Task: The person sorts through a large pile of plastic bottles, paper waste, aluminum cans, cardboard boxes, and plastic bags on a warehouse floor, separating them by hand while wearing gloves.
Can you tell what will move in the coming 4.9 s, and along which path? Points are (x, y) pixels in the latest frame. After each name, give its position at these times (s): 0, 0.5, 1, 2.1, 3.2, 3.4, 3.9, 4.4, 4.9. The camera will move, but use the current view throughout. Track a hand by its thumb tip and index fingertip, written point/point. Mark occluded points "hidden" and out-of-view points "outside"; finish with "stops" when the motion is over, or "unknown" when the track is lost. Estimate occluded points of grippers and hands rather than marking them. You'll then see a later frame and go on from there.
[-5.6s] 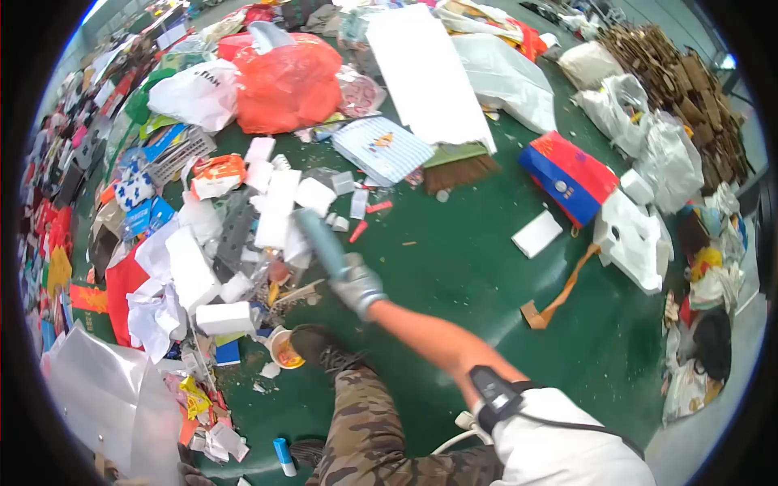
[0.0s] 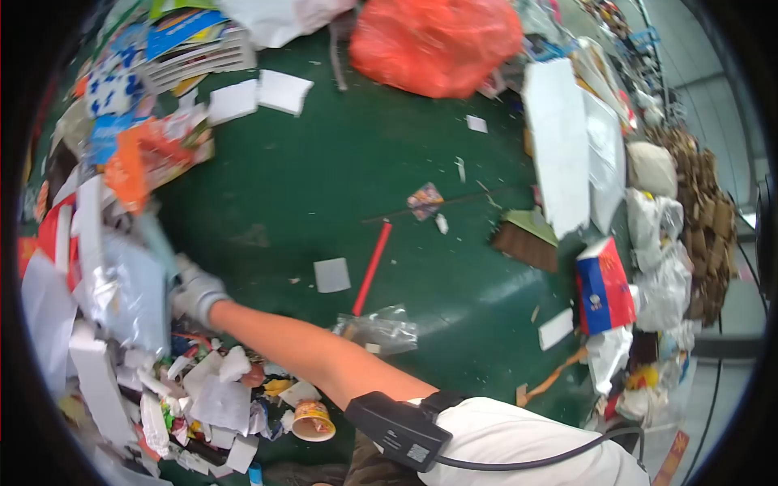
teal hand brush: hidden hidden (218, 326) (339, 462) (199, 426) (278, 297) (438, 357) (405, 375) (378, 386)
green and blue pouch: hidden (288, 347) (221, 380) (203, 417) stops

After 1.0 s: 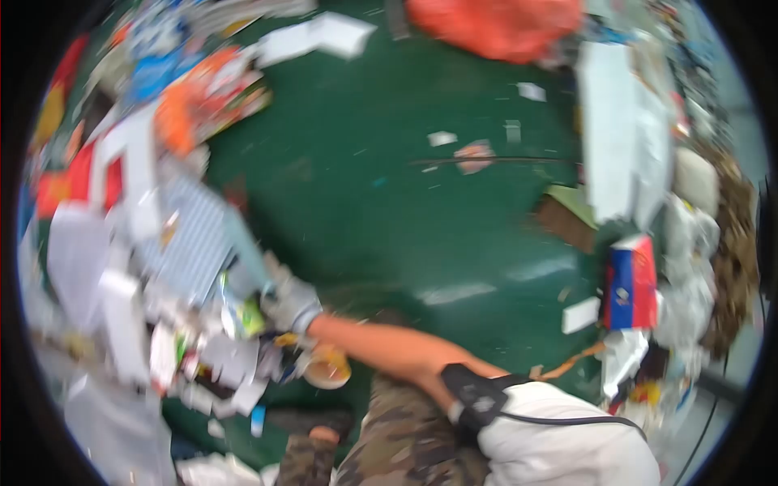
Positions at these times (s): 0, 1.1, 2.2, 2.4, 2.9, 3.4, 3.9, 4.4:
teal hand brush: (247, 253) (329, 445) outside (270, 413) (464, 360) (427, 407) (382, 378) (363, 423)
translucent bag with tan handles: (115, 431) hidden hidden hidden hidden outside outside outside
green and blue pouch: (241, 312) (214, 346) stops
left hand: outside/(178, 476) outside outside outside/(123, 476) outside outside outside outside
right hand: (257, 295)/(267, 252) (344, 381)/(330, 372) (249, 374)/(222, 337) (385, 298)/(377, 278) (450, 355)/(463, 341) (416, 362)/(416, 347) (375, 381)/(383, 366) (313, 379)/(353, 372)

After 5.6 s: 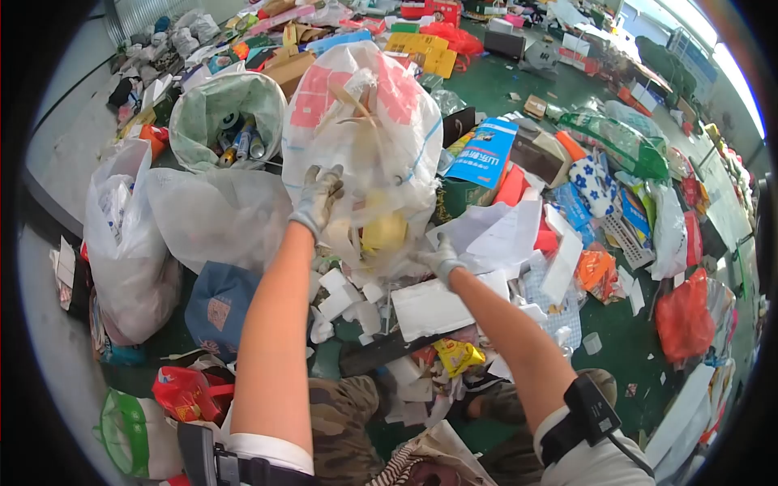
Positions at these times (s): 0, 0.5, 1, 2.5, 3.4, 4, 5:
translucent bag with tan handles: (371, 182) (351, 212) (337, 210) (417, 209) (350, 110) (179, 228) hidden
white woven sack with red print: (362, 140) (365, 140) (365, 131) (397, 168) (333, 123) (300, 202) (306, 94)
left hand: (331, 178)/(326, 174) (333, 212)/(338, 212) (330, 209)/(327, 194) (243, 219)/(262, 208) (127, 141)/(142, 134) (63, 324)/(68, 286) (188, 143)/(213, 131)
right hand: (408, 255)/(418, 240) (398, 266)/(421, 234) (403, 230)/(423, 212) (522, 187)/(574, 155) outside (631, 124)/(613, 71) (487, 233)/(508, 193)

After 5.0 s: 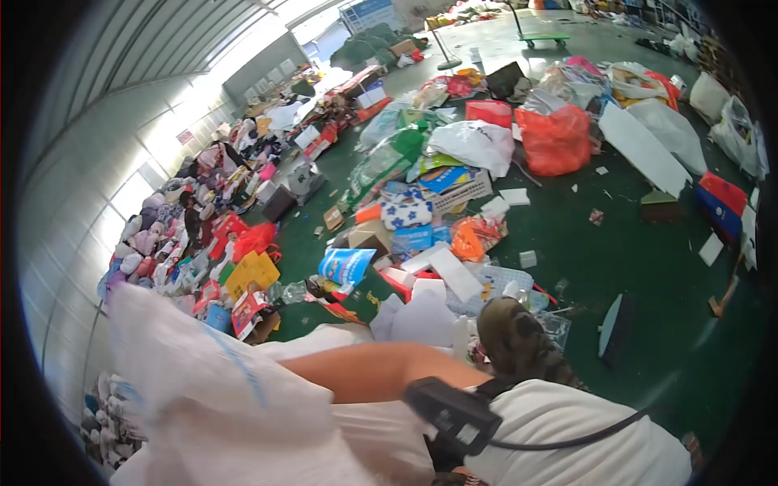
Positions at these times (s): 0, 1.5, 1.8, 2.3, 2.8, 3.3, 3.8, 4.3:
translucent bag with tan handles: hidden hidden (653, 121) (643, 158) hidden hidden hidden hidden
white woven sack with red print: (231, 401) (613, 177) (636, 193) (605, 188) (593, 147) (589, 152) (595, 171) (604, 180)
left hand: (222, 464)/(223, 454) (522, 106)/(521, 111) (522, 93)/(519, 97) (510, 100)/(500, 91) (518, 170)/(505, 161) (395, 445)/(378, 442) (394, 441)/(380, 438) (403, 380)/(393, 378)
right hand: (351, 366)/(335, 341) (673, 129)/(673, 107) (701, 146)/(703, 128) (644, 271)/(654, 247) (609, 147)/(610, 128) (587, 135)/(585, 126) (589, 177)/(586, 157) (677, 229)/(678, 220)

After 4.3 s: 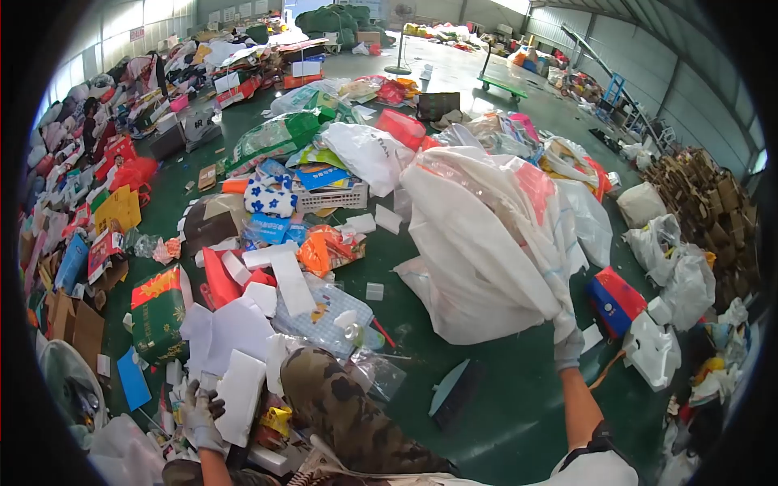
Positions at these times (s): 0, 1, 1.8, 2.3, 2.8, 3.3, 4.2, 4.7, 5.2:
wide white foam slab: (239, 397) (239, 397) (222, 409) (253, 417) (443, 345) hidden hidden hidden hidden
long white foam block: (276, 363) (276, 363) (276, 363) (276, 363) (276, 363) (276, 363) (263, 463) (250, 453) (606, 332)
small white foam block: hidden (260, 454) (260, 454) (260, 454) (260, 454) (260, 454) (260, 429) (261, 415) (630, 291)
left hand: (199, 391)/(192, 383) (148, 400)/(148, 391) (127, 391)/(132, 383) (129, 383)/(140, 376) (164, 352)/(178, 352) (137, 375)/(141, 369) (113, 406)/(116, 400) (120, 399)/(123, 392) (132, 403)/(136, 394)
right hand: (553, 324)/(558, 316) (295, 324)/(277, 313) (205, 399)/(196, 387) (250, 406)/(234, 383) (474, 389)/(491, 357) (508, 379)/(493, 371) (241, 455)/(256, 452) (264, 466)/(251, 436) (587, 359)/(612, 332)

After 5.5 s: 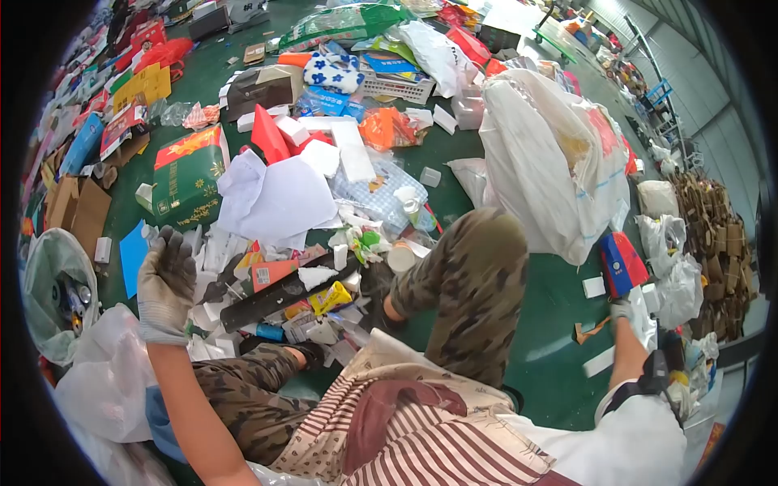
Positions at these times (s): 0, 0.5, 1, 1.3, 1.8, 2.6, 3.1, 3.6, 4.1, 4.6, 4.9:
small white foam block: (620, 289) (569, 344) (569, 344) (569, 344) (569, 344) (569, 344) (569, 344) (569, 344) (569, 344) hidden hidden
clear ribbed plastic bottle: (407, 198) (400, 189) (378, 146) (497, 73) (574, 126) hidden hidden hidden hidden hidden hidden
green and blue pouch: (422, 219) (422, 219) (422, 219) (422, 219) (422, 219) (422, 219) (422, 219) (422, 219) (377, 223) (340, 250) (304, 237)
clear plastic wrapper: hidden hidden hidden (431, 259) (431, 259) (431, 259) (402, 252) (402, 246) (425, 257) (425, 257) hidden
left hand: (160, 241)/(167, 229) (205, 197)/(213, 195) (228, 178)/(236, 179) (240, 189)/(251, 185) (219, 208)/(229, 202) (246, 233)/(250, 236) (388, 249)/(391, 223) (260, 258)/(256, 243) (350, 215)/(341, 207) (339, 225)/(317, 213) (287, 210)/(272, 210)
right hand: (607, 300)/(612, 296) (383, 218)/(382, 199) (396, 170)/(393, 159) (527, 156)/(531, 136) (599, 171)/(601, 163) (473, 204)/(470, 180) (400, 245)/(398, 242) (403, 220)/(409, 202) (381, 216)/(379, 214) (337, 246)/(334, 243) (322, 242)/(315, 241)

